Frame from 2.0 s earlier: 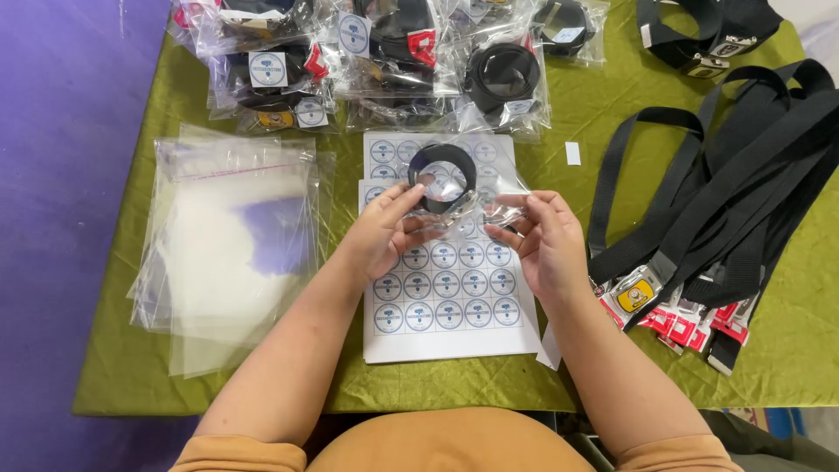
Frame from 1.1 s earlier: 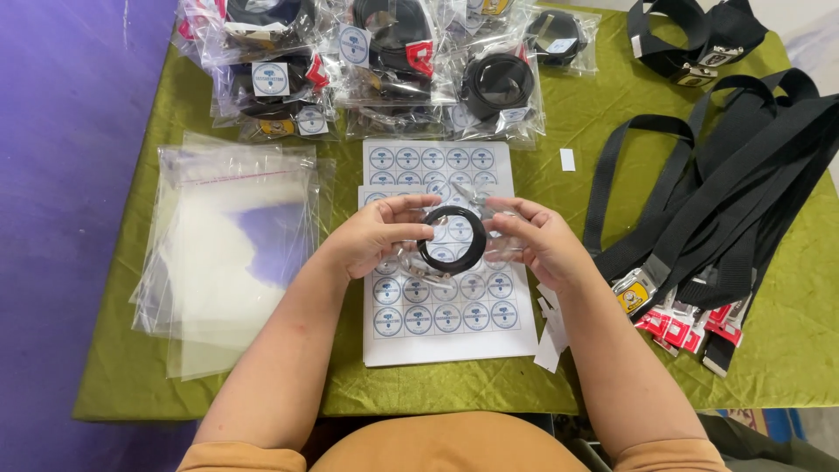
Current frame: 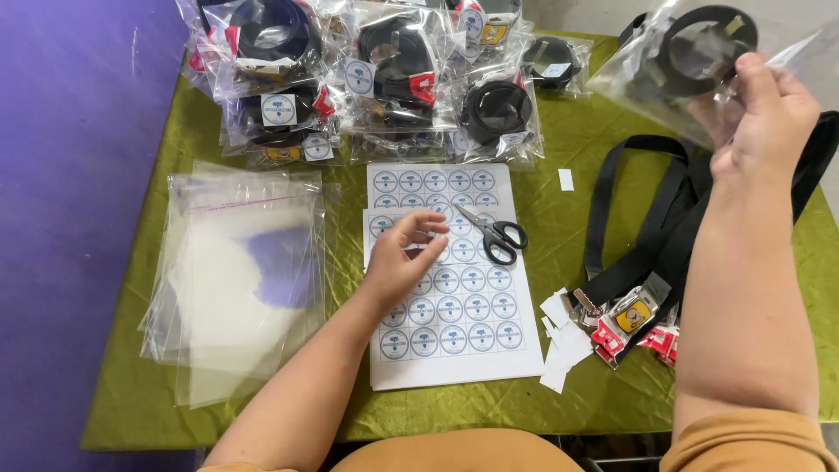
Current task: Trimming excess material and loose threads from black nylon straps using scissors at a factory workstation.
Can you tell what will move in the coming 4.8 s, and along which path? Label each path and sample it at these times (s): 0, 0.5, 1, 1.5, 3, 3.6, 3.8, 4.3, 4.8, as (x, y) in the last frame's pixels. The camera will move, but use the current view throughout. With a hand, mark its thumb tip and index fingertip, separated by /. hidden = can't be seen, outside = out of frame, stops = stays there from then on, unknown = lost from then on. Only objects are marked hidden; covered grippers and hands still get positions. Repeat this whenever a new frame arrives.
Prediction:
coiled black belt in clear bag: (701, 55) (677, 15) (609, 22) (571, 44) (571, 43) (571, 54) stops
left hand: (446, 240)/(446, 223) (459, 256)/(464, 238) (457, 253)/(462, 236) (455, 251)/(461, 236) (456, 256)/(462, 240) (457, 254)/(463, 239) (455, 254)/(460, 240) (450, 251)/(449, 227) (448, 259)/(429, 220)
right hand: (743, 61)/(746, 66) (712, 22)/(705, 27) (634, 25)/(636, 32) (597, 36)/(611, 32) (619, 85)/(605, 53) (634, 58)/(628, 39) (643, 50)/(632, 35) (639, 162)/(630, 149) (533, 246)/(532, 240)

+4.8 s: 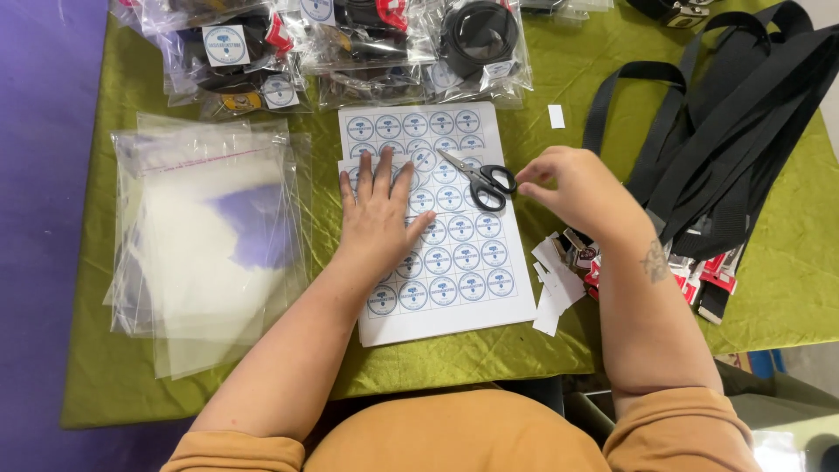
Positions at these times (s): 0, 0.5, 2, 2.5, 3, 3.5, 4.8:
black strap with yellow buckle: (714, 134) (714, 134) (723, 124) (719, 129) (736, 140) (680, 95) (559, 20)
left hand: (432, 210)/(409, 169) (416, 201)/(418, 166) (431, 219)/(422, 174) (431, 219)/(423, 174) (429, 220)/(421, 178) (474, 254)/(478, 193) (397, 170)/(423, 165)
right hand: (522, 189)/(520, 184) (647, 155)/(643, 157) (681, 156)/(717, 153) (674, 171)/(712, 159) (730, 170)/(741, 156) (670, 120)/(677, 102) (502, 204)/(505, 190)

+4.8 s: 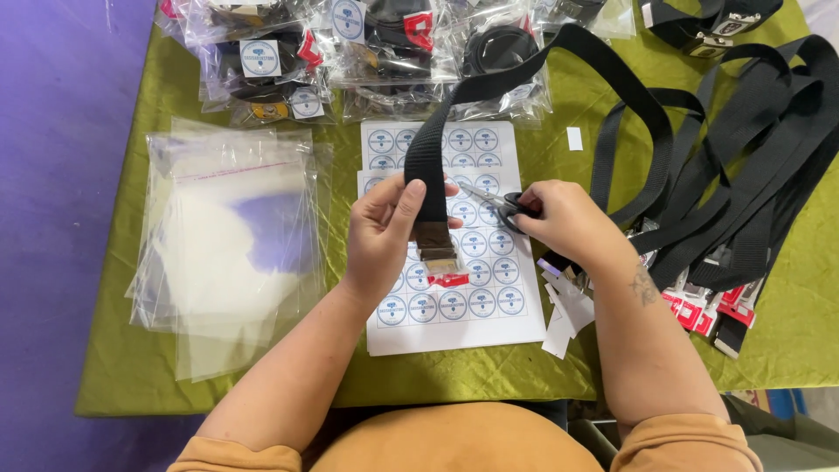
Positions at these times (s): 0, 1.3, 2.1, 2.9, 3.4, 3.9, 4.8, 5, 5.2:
black-handled scissors: (503, 205) (500, 209) (492, 228) (496, 226) (492, 227) (521, 214) (482, 234) stops
black strap with yellow buckle: (590, 50) (587, 38) (576, 28) (581, 28) (580, 24) (588, 35) (567, 48) stops
left hand: (420, 182)/(444, 178) (453, 213)/(450, 183) (433, 194)/(436, 165) (434, 200)/(437, 175) (460, 207)/(464, 180) (461, 217)/(455, 188) (442, 210)/(434, 209) stops
right hand: (519, 220)/(522, 207) (483, 226)/(480, 223) (477, 249)/(508, 216) (472, 256)/(508, 216) (489, 248)/(504, 225) (483, 238)/(497, 225) (459, 268)/(488, 233) (461, 266)/(490, 237) (466, 262)/(491, 245)

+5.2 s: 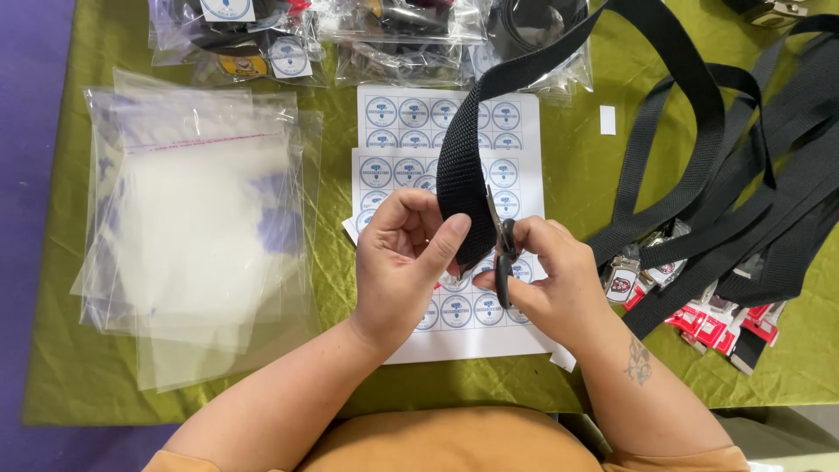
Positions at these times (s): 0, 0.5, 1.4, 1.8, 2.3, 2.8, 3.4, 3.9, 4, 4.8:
black-handled scissors: (502, 243) (531, 227) (600, 205) (590, 231) (579, 225) (526, 248) (519, 252) (544, 243) (544, 240) (540, 225)
black strap with yellow buckle: (653, 24) (658, 18) outside (669, 16) (626, 84) (618, 103) (622, 99) stops
left hand: (460, 221)/(452, 216) (461, 220)/(452, 217) (493, 239)/(494, 221) (475, 243)/(498, 229) (474, 227)/(485, 200) (460, 227)/(462, 178) (467, 234)/(475, 206) (472, 236)/(478, 216) (479, 240)/(482, 220) (499, 257)/(500, 243)
right hand: (477, 275)/(508, 255) (496, 250)/(506, 248) (548, 215)/(547, 229) (521, 248)/(547, 245) (512, 239)/(532, 232) (499, 291)/(533, 247) (498, 283)/(525, 263) (507, 267)/(526, 244) (504, 263)/(515, 240) (527, 238)/(560, 210)

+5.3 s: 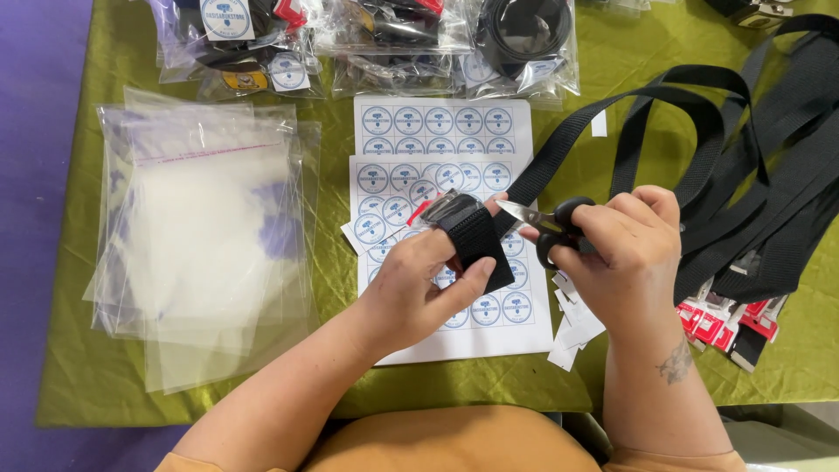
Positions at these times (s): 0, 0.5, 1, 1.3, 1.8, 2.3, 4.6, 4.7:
black-handled scissors: (544, 224) (537, 233) (539, 229) (561, 223) (559, 240) (535, 228) (605, 178) (650, 156)
black strap with yellow buckle: (603, 104) (596, 104) (602, 103) (596, 122) (604, 118) (637, 73) (538, 98) (618, 110)
left hand: (488, 266)/(486, 253) (477, 259)/(485, 215) (481, 261)/(491, 218) (403, 194)/(452, 161) (507, 282)/(501, 214) (438, 210)/(447, 181) unknown
right hand: (541, 221)/(565, 226) (514, 247)/(571, 217) (519, 238)/(558, 227) (514, 245)/(523, 236) (514, 270)/(522, 255) (475, 256)/(486, 232) (575, 169)/(588, 163) (610, 143)/(625, 148)

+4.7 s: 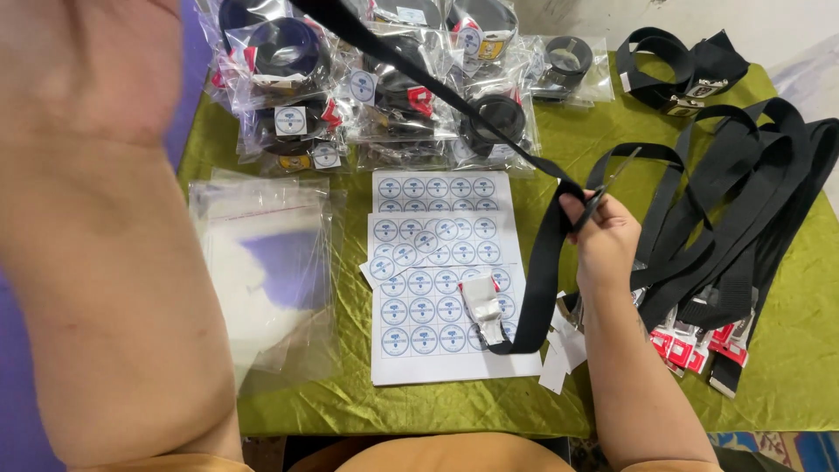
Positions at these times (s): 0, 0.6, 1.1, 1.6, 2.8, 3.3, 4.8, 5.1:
black-handled scissors: (593, 203) (529, 240) (492, 268) (494, 272) (482, 266) (484, 267) (475, 289) (471, 288)
black strap with yellow buckle: (537, 163) (550, 188) (521, 188) (523, 185) (511, 185) stops
left hand: outside (490, 303)/(484, 266) (434, 242)/(438, 222) (448, 261)/(449, 235) (438, 264)/(447, 251) (440, 265)/(452, 256) (403, 250)/(401, 247) (412, 242)/(405, 220)
right hand: (561, 195)/(574, 198) (486, 254)/(494, 239) (458, 287)/(464, 272) (462, 292)/(468, 275) (461, 285)/(479, 253) (467, 286)/(485, 257) (444, 331)/(447, 307) (437, 314)/(440, 301)

